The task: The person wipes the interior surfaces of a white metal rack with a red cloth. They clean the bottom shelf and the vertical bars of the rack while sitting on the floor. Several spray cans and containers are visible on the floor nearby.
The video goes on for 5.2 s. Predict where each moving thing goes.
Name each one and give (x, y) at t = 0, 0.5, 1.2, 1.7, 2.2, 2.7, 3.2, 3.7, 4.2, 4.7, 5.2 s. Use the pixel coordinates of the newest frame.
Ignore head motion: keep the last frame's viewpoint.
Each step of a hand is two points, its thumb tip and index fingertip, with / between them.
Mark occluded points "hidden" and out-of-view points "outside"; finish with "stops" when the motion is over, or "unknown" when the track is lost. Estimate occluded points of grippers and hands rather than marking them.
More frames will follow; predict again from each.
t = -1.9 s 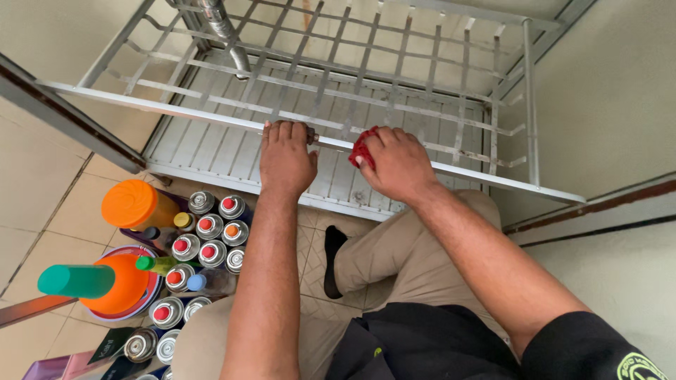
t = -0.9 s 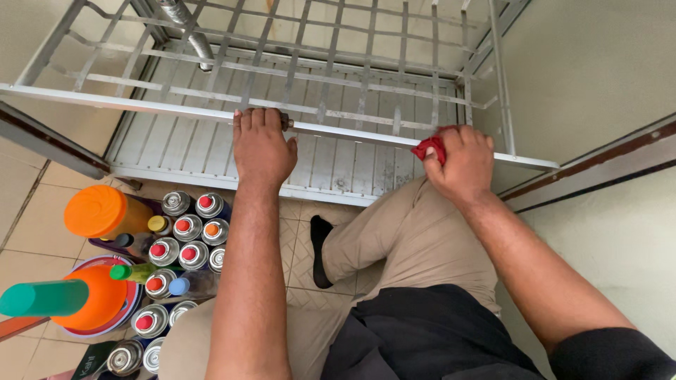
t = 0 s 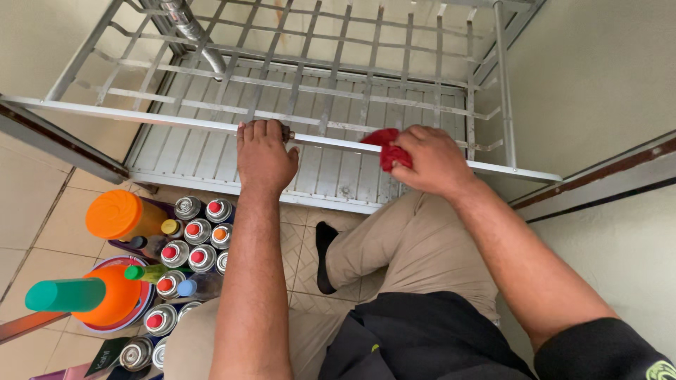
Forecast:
red cloth: (389, 149) (516, 133) (494, 92) (500, 106) (433, 119) (434, 113) (438, 122) (445, 133) stops
right hand: (396, 167)/(400, 147) (517, 139)/(536, 134) (490, 98)/(508, 72) (498, 124)/(507, 90) (440, 128)/(429, 106) (443, 123)/(440, 106) (446, 131)/(439, 113) (452, 143)/(446, 131) (457, 135)/(462, 127) (452, 141)/(456, 128) (444, 134)/(448, 119)

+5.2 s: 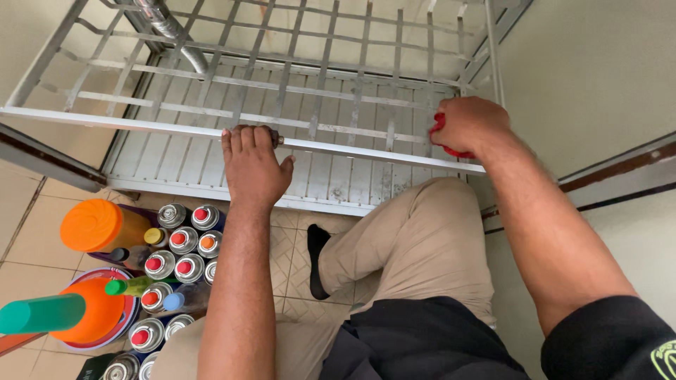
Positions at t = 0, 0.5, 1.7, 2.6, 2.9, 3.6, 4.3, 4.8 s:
red cloth: (443, 133) (390, 126) (315, 149) (337, 146) (306, 151) (323, 85) (278, 97) (284, 73)
left hand: (292, 160)/(269, 139) (290, 159)/(269, 137) (287, 212)/(262, 166) (255, 231)/(231, 212) (256, 233)/(230, 213) (259, 196)/(220, 170) (269, 149)/(235, 122) (271, 149)/(237, 123)
right hand: (439, 138)/(443, 122) (398, 135)/(396, 118) (319, 163)/(311, 130) (338, 156)/(346, 130) (312, 156)/(315, 132) (330, 88)/(315, 67) (295, 111)/(281, 99) (304, 84)/(292, 67)

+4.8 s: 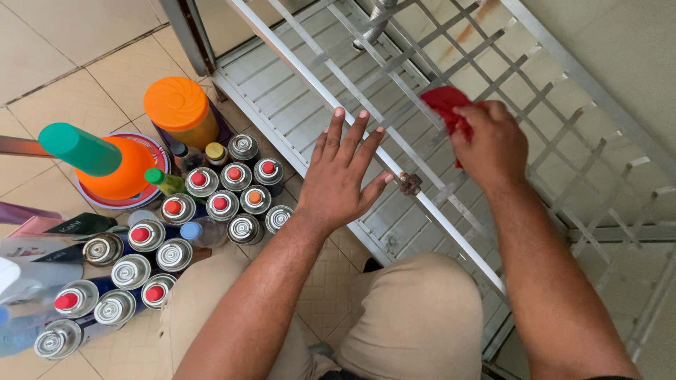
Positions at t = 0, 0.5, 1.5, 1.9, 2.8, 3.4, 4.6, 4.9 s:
red cloth: (449, 108) (453, 107) (438, 124) (424, 143) (425, 139) (421, 158) (455, 178) (449, 180)
right hand: (458, 131)/(460, 109) (463, 131)/(461, 111) (453, 147)/(448, 128) (439, 158)/(435, 140) (433, 162)/(432, 142) (428, 179)/(423, 155) (461, 197)/(460, 181) (457, 195)/(456, 181)

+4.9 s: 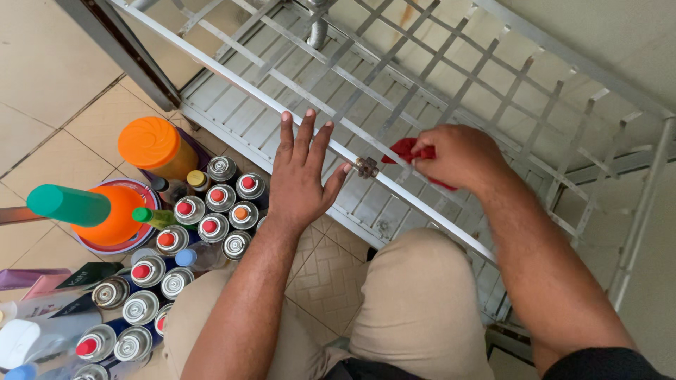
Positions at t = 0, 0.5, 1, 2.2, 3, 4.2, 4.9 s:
red cloth: (410, 153) (415, 139) (415, 164) (416, 135) (411, 150) (413, 139) (418, 161)
left hand: (345, 167)/(328, 126) (346, 165)/(329, 124) (347, 165)/(330, 125) (345, 166)/(328, 125) (346, 167)/(330, 126) (345, 168)/(327, 126) (346, 169)/(285, 116)
right hand: (420, 166)/(417, 153) (420, 158)/(421, 145) (413, 175)/(413, 161) (424, 150)/(427, 137) (419, 167)/(418, 149) (420, 158)/(423, 147) (419, 166)/(417, 155)

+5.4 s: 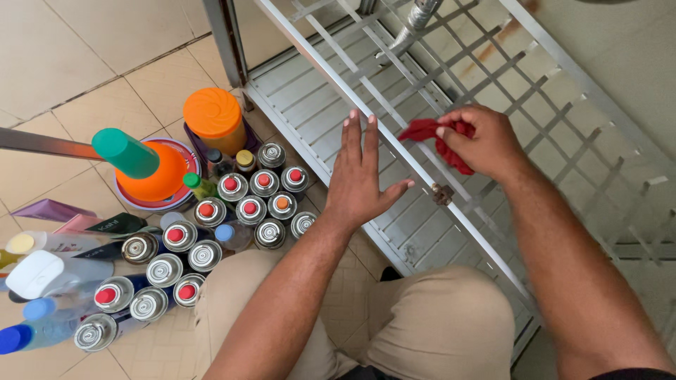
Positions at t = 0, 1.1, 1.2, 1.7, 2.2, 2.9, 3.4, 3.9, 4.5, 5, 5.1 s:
red cloth: (441, 138) (398, 119) (398, 118) (429, 143) (461, 156) (479, 215) (482, 230) (482, 227) (571, 306) (491, 214) (494, 203)
left hand: (411, 184)/(369, 116) (398, 182)/(374, 121) (397, 182)/(376, 121) (395, 187)/(380, 124) (395, 189)/(379, 127) (393, 192)/(382, 131) (402, 198)/(395, 139) (409, 199)/(409, 143) (445, 227)/(454, 172) (431, 221)/(441, 169) (425, 217)/(433, 164)
right hand: (438, 138)/(438, 129) (401, 118)/(393, 106) (402, 123)/(393, 113) (439, 161)/(428, 146) (465, 155)/(466, 145) (489, 229)/(479, 214) (485, 243)/(485, 232) (487, 242)/(498, 237) (570, 308)/(589, 321) (501, 224)/(505, 225) (507, 197)/(506, 198)

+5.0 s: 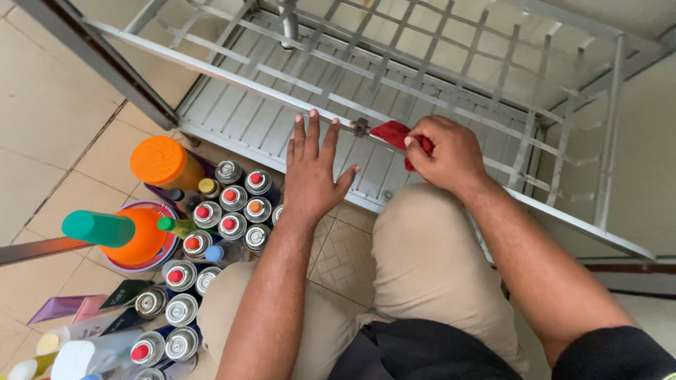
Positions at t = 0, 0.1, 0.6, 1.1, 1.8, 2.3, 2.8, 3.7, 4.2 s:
red cloth: (399, 137) (395, 126) (262, 102) (173, 69) (122, 43) (200, 74) (305, 122) (217, 76) (147, 40)
left hand: (355, 170)/(334, 120) (349, 169)/(326, 119) (318, 171)/(289, 131) (299, 162)/(263, 126) (270, 155)/(226, 123) (275, 157)/(231, 125) (288, 162)/(245, 122) (275, 163)/(226, 123) (264, 159)/(214, 121)
right hand: (410, 141)/(416, 141) (402, 115)/(403, 117) (271, 105)/(272, 89) (189, 73)/(186, 55) (137, 44)/(142, 29) (213, 79)/(224, 60) (312, 128)/(329, 112) (232, 81)/(232, 58) (162, 44)/(157, 20)

